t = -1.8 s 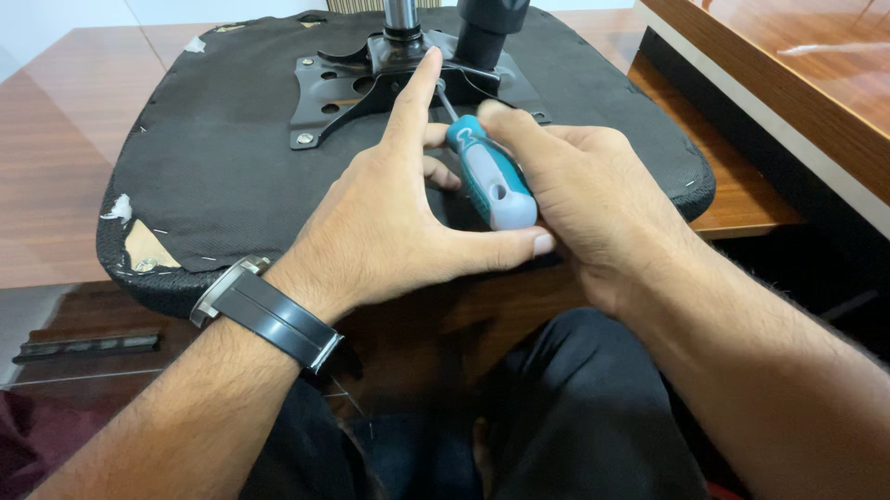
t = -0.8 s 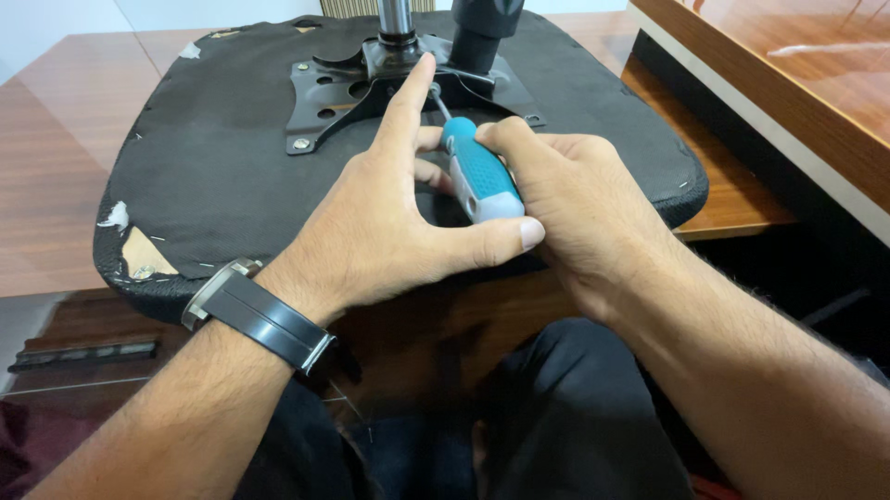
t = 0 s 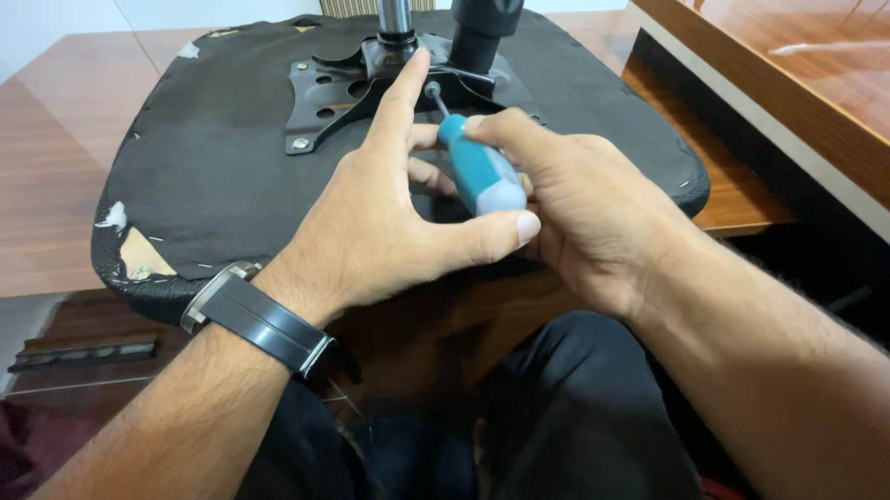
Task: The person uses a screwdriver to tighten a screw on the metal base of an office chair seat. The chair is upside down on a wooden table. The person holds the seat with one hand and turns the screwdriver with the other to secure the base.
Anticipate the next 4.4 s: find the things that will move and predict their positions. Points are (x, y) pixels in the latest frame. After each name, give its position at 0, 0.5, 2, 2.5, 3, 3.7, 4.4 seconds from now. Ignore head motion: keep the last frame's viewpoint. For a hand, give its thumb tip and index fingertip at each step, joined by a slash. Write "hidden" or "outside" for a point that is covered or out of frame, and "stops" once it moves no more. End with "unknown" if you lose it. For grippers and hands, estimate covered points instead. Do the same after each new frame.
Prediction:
left hand: (509, 238)/(412, 58) (518, 238)/(419, 52) (516, 243)/(414, 59) (515, 229)/(412, 49) (518, 236)/(413, 56) (525, 260)/(415, 53) (517, 244)/(411, 50)
right hand: (486, 122)/(460, 162) (474, 121)/(446, 157) (474, 137)/(470, 182) (477, 118)/(458, 156) (480, 123)/(458, 165) (479, 130)/(463, 197) (473, 106)/(444, 154)

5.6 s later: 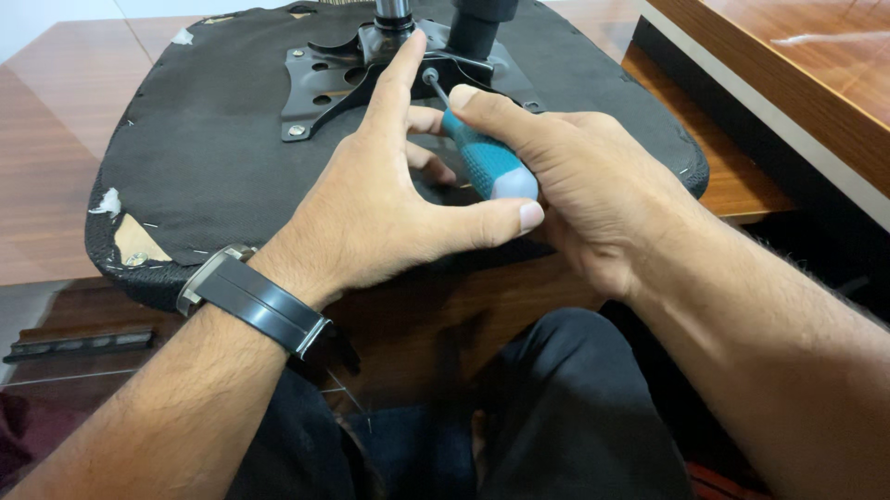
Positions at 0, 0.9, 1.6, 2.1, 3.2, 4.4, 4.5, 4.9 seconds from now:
teal and grey screwdriver: (477, 147) (473, 153) (471, 139) (476, 135) (466, 156) (461, 137) (463, 140) (474, 140)
right hand: (480, 108)/(464, 157) (475, 130)/(474, 187) (475, 97)/(452, 147) (486, 90)/(471, 149) (466, 117)/(461, 166) (485, 102)/(455, 150) (467, 91)/(449, 147) (476, 87)/(449, 125)

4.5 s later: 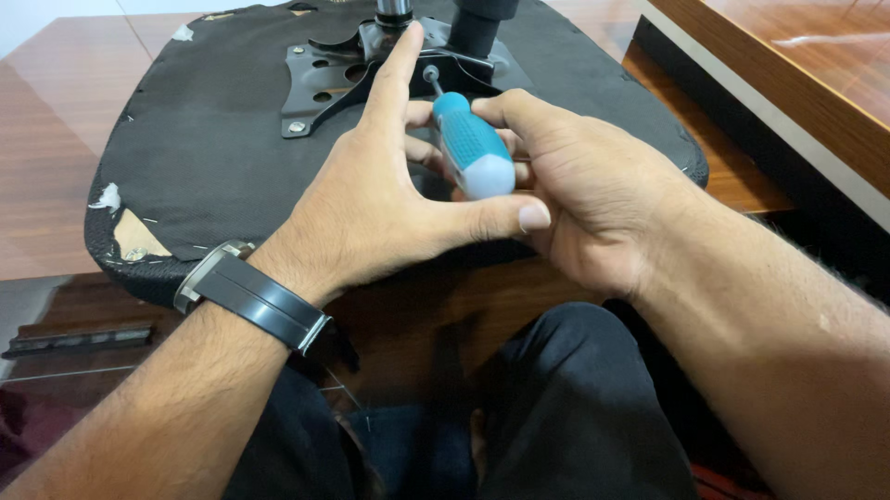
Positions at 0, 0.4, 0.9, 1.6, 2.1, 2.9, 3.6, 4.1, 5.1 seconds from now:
teal and grey screwdriver: (466, 135) (477, 134) (481, 136) (477, 141) (461, 135) (464, 157) (480, 130) (480, 129) (481, 146)
left hand: (521, 227)/(411, 27) (511, 223)/(406, 33) (517, 222)/(412, 25) (511, 215)/(416, 26) (515, 212)/(419, 33) (521, 228)/(419, 29) (510, 215)/(398, 21) (497, 210)/(401, 30) (519, 230)/(434, 44)
right hand: (471, 85)/(452, 142) (479, 81)/(452, 119) (496, 92)/(466, 136) (487, 108)/(465, 137) (483, 102)/(449, 145) (478, 131)/(463, 176) (484, 90)/(450, 147) (496, 95)/(468, 126) (491, 108)/(466, 142)

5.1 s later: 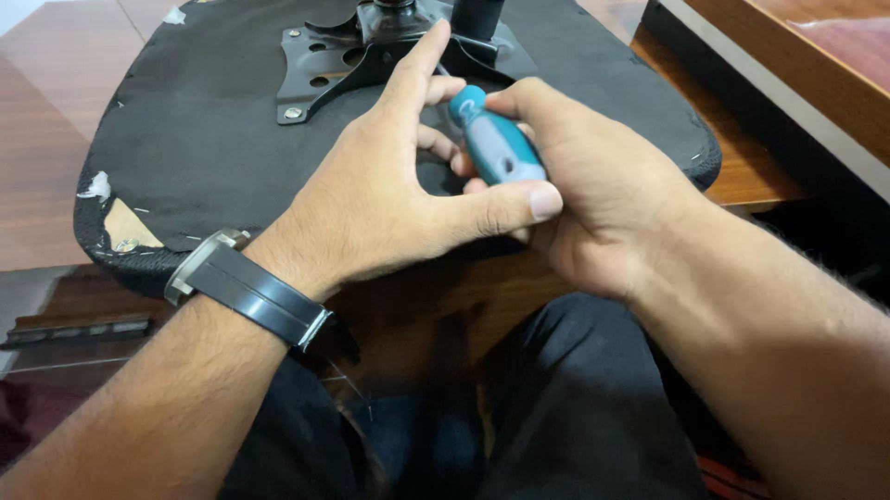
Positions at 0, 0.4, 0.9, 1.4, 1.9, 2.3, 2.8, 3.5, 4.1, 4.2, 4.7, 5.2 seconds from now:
teal and grey screwdriver: (487, 133) (488, 125) (476, 122) (485, 116) (484, 114) (482, 127) (482, 139) (477, 147) (474, 129) (481, 122) (474, 140) (485, 144)
left hand: (527, 222)/(437, 26) (528, 217)/(429, 6) (515, 205)/(442, 28) (511, 206)/(409, 9) (512, 188)/(411, 7) (521, 200)/(420, 16) (530, 227)/(429, 12) (529, 222)/(429, 24) (521, 202)/(427, 27) (534, 224)/(437, 20) (537, 219)/(429, 1) (533, 227)/(416, 14)
right hand: (497, 93)/(471, 130) (518, 61)/(476, 124) (486, 76)/(456, 109) (497, 78)/(465, 115) (481, 53)/(444, 99) (497, 91)/(470, 124) (480, 92)/(469, 152) (462, 119)/(478, 159) (480, 86)/(457, 125) (486, 73)/(455, 117) (464, 97)/(475, 133) (480, 106)/(481, 150)

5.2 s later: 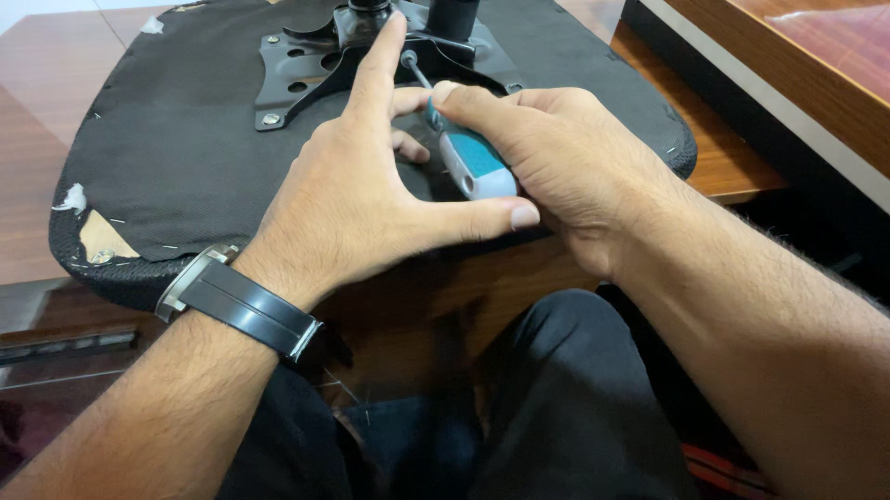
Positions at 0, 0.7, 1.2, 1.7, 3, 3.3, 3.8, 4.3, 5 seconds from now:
teal and grey screwdriver: (462, 147) (454, 140) (454, 153) (449, 144) (461, 135) (452, 139) (456, 134) (450, 135) (447, 133)
left hand: (511, 227)/(389, 21) (502, 220)/(399, 25) (510, 237)/(402, 20) (500, 216)/(388, 12) (501, 218)/(398, 25) (482, 212)/(390, 34) (484, 215)/(393, 31) (485, 210)/(410, 35) (504, 215)/(390, 13)
right hand: (454, 109)/(459, 153) (463, 108)/(452, 156) (438, 117)/(440, 167) (440, 118)/(436, 157) (466, 70)/(442, 128) (441, 93)/(424, 128) (464, 91)/(440, 123) (456, 86)/(436, 113) (460, 89)/(436, 136)

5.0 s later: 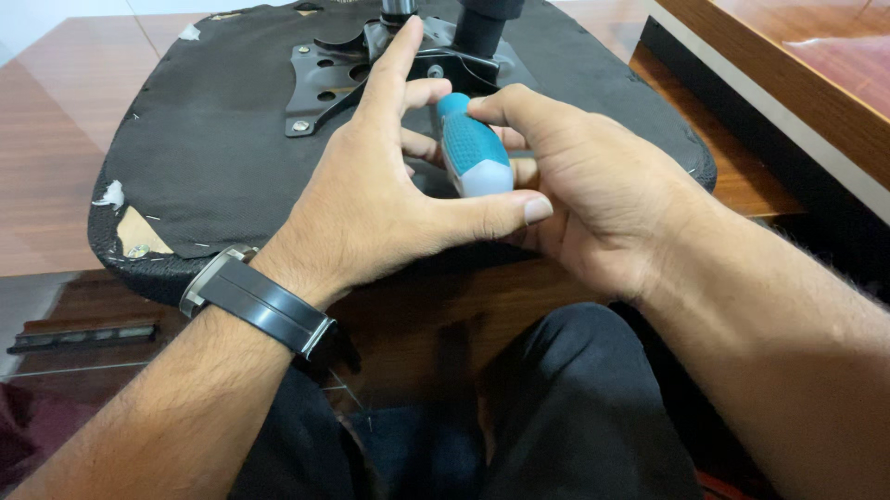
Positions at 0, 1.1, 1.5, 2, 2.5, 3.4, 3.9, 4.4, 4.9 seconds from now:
teal and grey screwdriver: (467, 139) (478, 157) (484, 147) (484, 138) (482, 152) stops
left hand: (521, 222)/(415, 19) (526, 238)/(428, 30) (525, 236)/(425, 30) (521, 224)/(415, 23) (523, 236)/(431, 41) (520, 234)/(427, 33) (520, 227)/(427, 30) (525, 229)/(430, 29) (518, 231)/(434, 39)
right hand: (482, 96)/(455, 141) (468, 122)/(471, 171) (481, 100)/(465, 147) (495, 102)/(486, 154) (482, 124)/(494, 192) (457, 107)/(472, 160) (456, 117)/(474, 183) (465, 113)/(485, 173) (471, 123)/(477, 173)

